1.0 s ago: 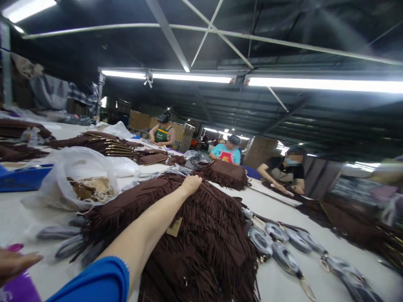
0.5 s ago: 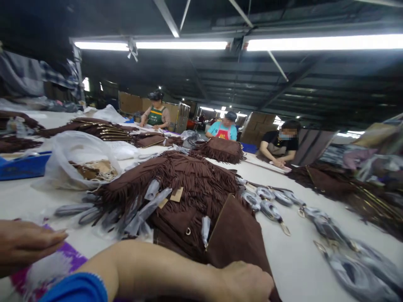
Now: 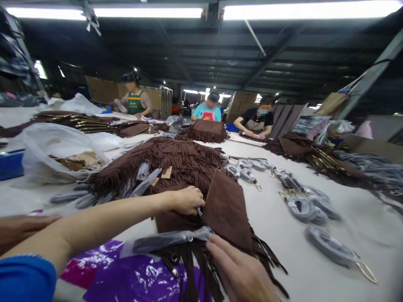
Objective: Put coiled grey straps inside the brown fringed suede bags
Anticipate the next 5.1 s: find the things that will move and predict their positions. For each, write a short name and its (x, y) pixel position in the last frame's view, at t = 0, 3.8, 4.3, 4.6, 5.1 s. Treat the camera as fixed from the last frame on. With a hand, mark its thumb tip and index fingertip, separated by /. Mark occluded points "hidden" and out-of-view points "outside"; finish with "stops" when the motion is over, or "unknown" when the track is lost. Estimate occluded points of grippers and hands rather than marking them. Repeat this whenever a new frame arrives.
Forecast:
brown fringed suede bag: (227, 214) (253, 224) stops
coiled grey strap: (331, 246) (209, 268) (210, 265) (210, 262) (213, 278)
left hand: (197, 211)/(200, 210) (218, 231)/(217, 228) (213, 222)/(214, 219) (214, 222)/(214, 220) (222, 229)/(221, 240)

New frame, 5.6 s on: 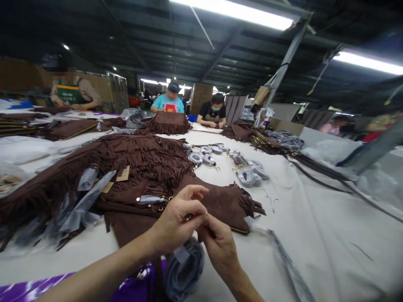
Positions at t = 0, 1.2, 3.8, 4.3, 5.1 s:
brown fringed suede bag: (217, 201) (216, 198) (215, 198) (214, 197) (212, 189)
coiled grey strap: (184, 267) (226, 227) stops
left hand: (204, 213)/(208, 220) (203, 208)/(203, 211) unknown
right hand: (199, 223)/(197, 233) (221, 226)/(219, 233) (241, 214)/(240, 220) (237, 210)/(236, 216) (244, 203)/(243, 201)

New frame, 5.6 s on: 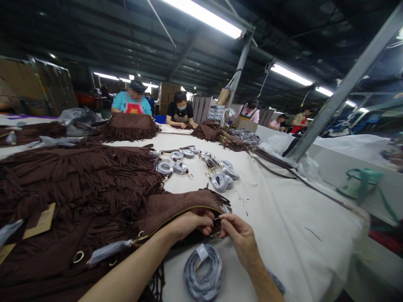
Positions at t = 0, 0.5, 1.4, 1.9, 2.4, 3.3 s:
brown fringed suede bag: (183, 208) (182, 209) (183, 209) (187, 218) (185, 232) (184, 247)
left hand: (214, 225)/(212, 221) (213, 225)/(211, 225) (212, 225)/(213, 225) (158, 238)/(161, 233) (155, 240)/(161, 238) (104, 272)/(105, 257)
right hand: (223, 221)/(220, 219) (218, 221)/(216, 223) (219, 225)/(213, 226) (210, 291)/(202, 281) (189, 237)/(183, 242) (123, 276)/(126, 281)

